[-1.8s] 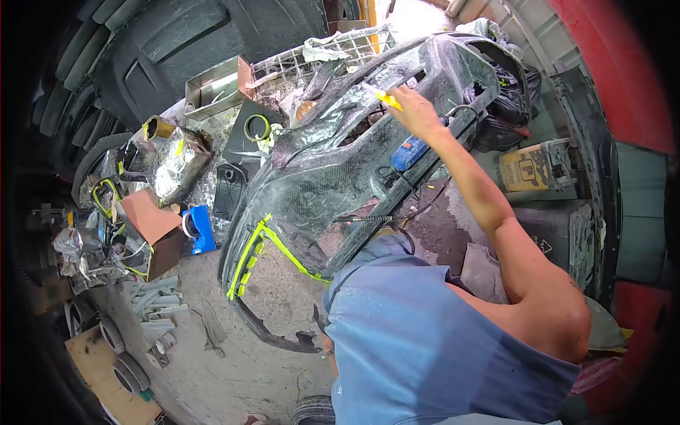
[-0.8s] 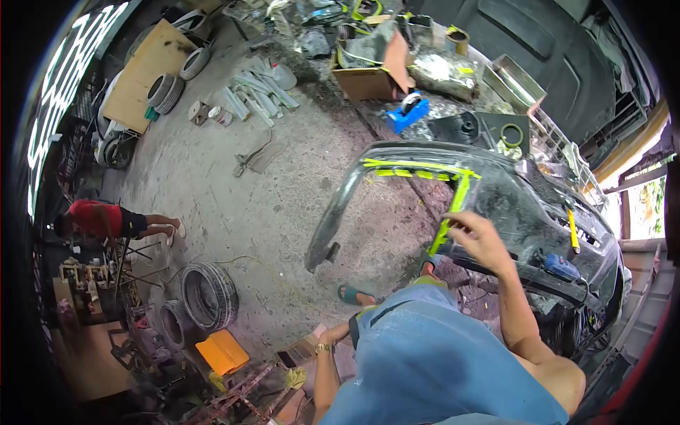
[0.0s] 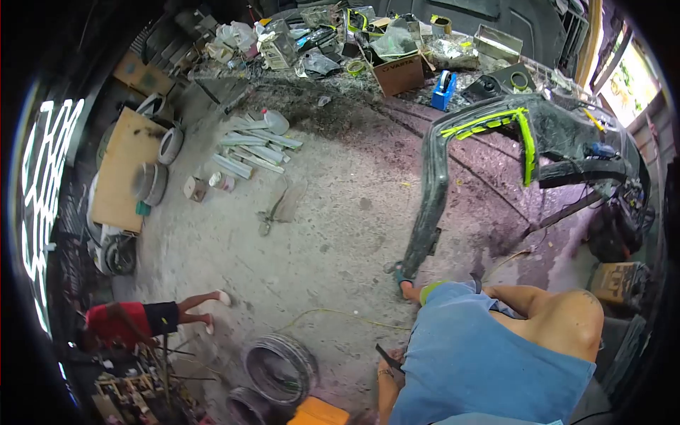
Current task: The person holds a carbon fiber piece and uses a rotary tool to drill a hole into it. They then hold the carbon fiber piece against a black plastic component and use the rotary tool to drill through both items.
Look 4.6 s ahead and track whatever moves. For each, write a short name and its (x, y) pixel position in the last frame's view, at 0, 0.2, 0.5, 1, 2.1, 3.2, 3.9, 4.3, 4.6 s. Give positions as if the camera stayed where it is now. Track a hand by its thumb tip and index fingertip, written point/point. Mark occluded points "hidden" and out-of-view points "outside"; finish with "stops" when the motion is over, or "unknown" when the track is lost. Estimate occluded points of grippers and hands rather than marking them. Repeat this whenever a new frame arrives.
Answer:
black plastic cover with carbon fiber face: (478, 90) (478, 90) (478, 90) (478, 90) (478, 90) (481, 92) (500, 71) (532, 64) (579, 137)
rotary tool flex-shaft handpiece: hidden hidden hidden hidden hidden (554, 160) (566, 160) (619, 172) (597, 151)
left hand: (388, 340)/(394, 345) (341, 337)/(347, 340) (312, 308)/(317, 312) (280, 250)/(282, 254) (476, 217)/(474, 221) (465, 102)/(473, 101) (485, 62)/(487, 65) (524, 63)/(518, 61) (564, 126)/(559, 127)
right hand: (477, 297)/(479, 302) (442, 300)/(444, 306) (423, 299)/(423, 305) (360, 316)/(359, 323) (501, 332)/(498, 329) (567, 161)/(567, 160) (583, 163)/(583, 159) (617, 167)/(617, 164) (603, 152)/(602, 143)

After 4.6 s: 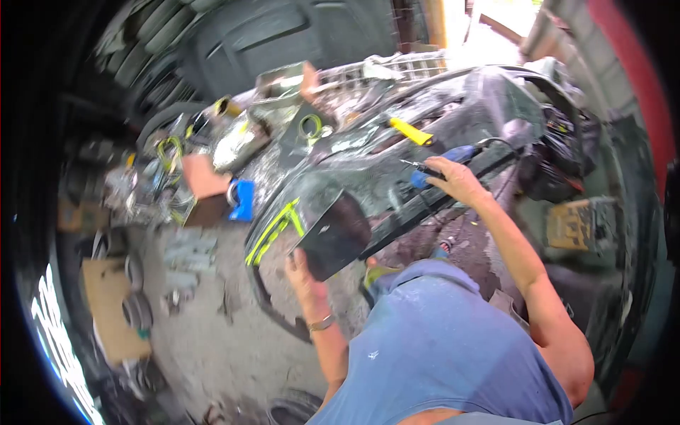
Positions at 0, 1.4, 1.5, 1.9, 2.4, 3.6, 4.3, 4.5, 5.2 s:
black plastic cover with carbon fiber face: (334, 236) (369, 237) (369, 237) (372, 235) (372, 235) (372, 234) (369, 238) (367, 237) (348, 218)
rotary tool flex-shaft handpiece: (429, 171) (434, 167) (431, 164) (393, 214) (394, 213) (393, 212) (414, 201) (407, 208) (409, 212)
left hand: (293, 251)/(298, 244) (382, 270)/(384, 253) (384, 270)/(386, 254) (393, 266)/(387, 255) (393, 267)/(390, 258) (393, 268)/(390, 262) (385, 271)/(388, 257) (377, 273)/(382, 259) (358, 251)/(338, 233)
right hand: (430, 180)/(428, 164) (426, 176)/(426, 157) (424, 175)/(424, 156) (393, 221)/(384, 208) (383, 220)/(378, 211) (385, 219)/(382, 211) (406, 212)/(406, 200) (395, 215)/(402, 205) (386, 216)/(393, 217)

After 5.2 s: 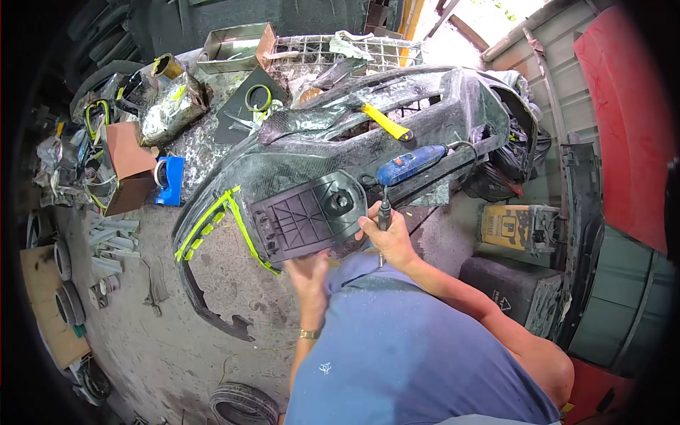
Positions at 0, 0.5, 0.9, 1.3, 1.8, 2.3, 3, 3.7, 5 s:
black plastic cover with carbon fiber face: (309, 217) (305, 220) (303, 223) (302, 227) (302, 229) (302, 230) (301, 228) (299, 229) (287, 232)
rotary tool flex-shaft handpiece: (385, 216) (402, 232) (403, 234) (398, 241) (396, 245) (395, 247) (398, 241) (394, 242) (405, 237)
left hand: (323, 259)/(293, 234) (318, 226)/(313, 216) (316, 230)/(311, 221) (319, 235)/(316, 225) (318, 237)/(317, 229) (317, 237)/(320, 230) (317, 240)/(316, 230) (314, 236)/(312, 231) (293, 243)/(302, 242)
right hand: (358, 219)/(365, 221) (391, 240)/(392, 225) (384, 241)/(386, 224) (380, 249)/(381, 233) (378, 253)/(380, 236) (376, 254)/(379, 238) (374, 248)/(376, 232) (373, 251)/(376, 234) (395, 243)/(393, 231)

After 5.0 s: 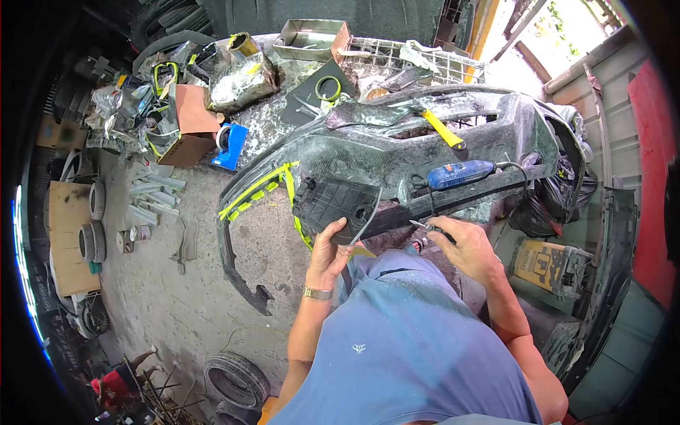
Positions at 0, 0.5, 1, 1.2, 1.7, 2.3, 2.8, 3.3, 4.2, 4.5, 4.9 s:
black plastic cover with carbon fiber face: (336, 208) (359, 214) (360, 214) (360, 216) (360, 216) (361, 216) (361, 217) (361, 214) (360, 217) (359, 214) (353, 210)
rotary tool flex-shaft handpiece: (442, 233) (433, 243) (430, 238) (431, 236) (428, 238) (426, 242) (427, 239) (424, 246) (422, 247) (435, 230) (460, 215)
left hand: (339, 219)/(347, 220) (365, 224)/(364, 221) (366, 221)/(365, 219) (367, 226)/(365, 221) (367, 224)/(366, 222) (367, 224)/(366, 222) (367, 226)/(368, 225) (367, 222)/(367, 221) (366, 225)/(367, 224) (364, 222)/(365, 222) (355, 220)/(359, 221)
right hand: (432, 236)/(432, 225) (419, 243)/(427, 239) (416, 240)/(419, 236) (417, 238)/(419, 234) (413, 240)/(415, 236) (411, 246)/(415, 239) (413, 241)/(415, 235) (408, 249)/(412, 243) (406, 250)/(410, 244) (424, 231)/(424, 223) (449, 216)/(451, 208)

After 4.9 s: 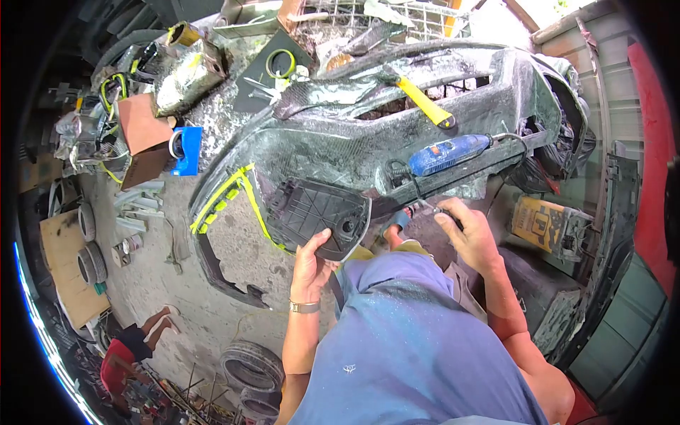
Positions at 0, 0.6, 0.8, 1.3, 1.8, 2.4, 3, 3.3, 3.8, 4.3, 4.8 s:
black plastic cover with carbon fiber face: (321, 218) (348, 211) stops
rotary tool flex-shaft handpiece: (450, 218) (434, 231) (433, 232) (427, 238) (428, 240) (429, 232) (428, 232) (427, 235) (430, 246) (427, 251) (424, 256)
left hand: (325, 230)/(330, 229) (349, 226)/(352, 225) stops
right hand: (437, 219)/(439, 208) (421, 231)/(425, 227) (417, 233)/(420, 225) (411, 243)/(411, 233) (412, 243)/(414, 236) (412, 234)/(413, 224) (411, 234)/(413, 224) (411, 238)/(413, 229) (413, 250)/(415, 239) (410, 253)/(412, 242) (406, 258)/(412, 250)

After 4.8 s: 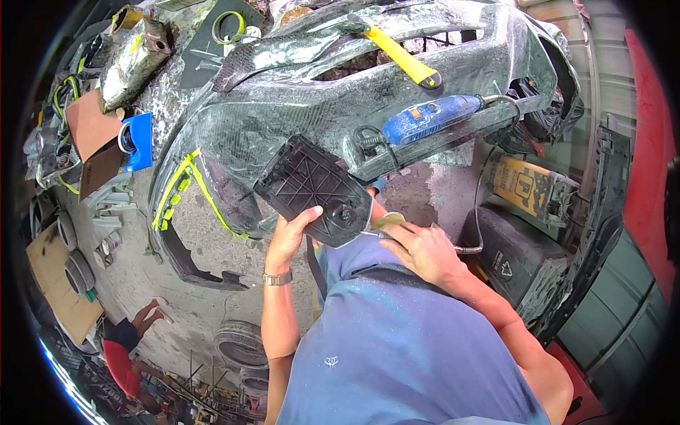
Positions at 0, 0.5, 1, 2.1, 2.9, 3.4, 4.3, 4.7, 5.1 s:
black plastic cover with carbon fiber face: (313, 190) (313, 191) (323, 213) (349, 248) (326, 225) (332, 188) stops
rotary tool flex-shaft handpiece: (406, 240) (416, 220) (465, 209) (439, 230) (428, 218) (411, 204) (396, 203) stops
left hand: (316, 208)/(318, 209) (317, 208)/(319, 208) (312, 235)/(328, 232) (306, 281)/(365, 236) (323, 234)/(302, 209) (318, 209)/(298, 178) (324, 214)/(303, 182) stops
right hand: (385, 245)/(391, 233) (396, 225)/(399, 211) (453, 209)/(452, 197) (418, 250)/(413, 242) (411, 217)/(409, 198) (385, 207)/(391, 191) (364, 203)/(378, 194) stops

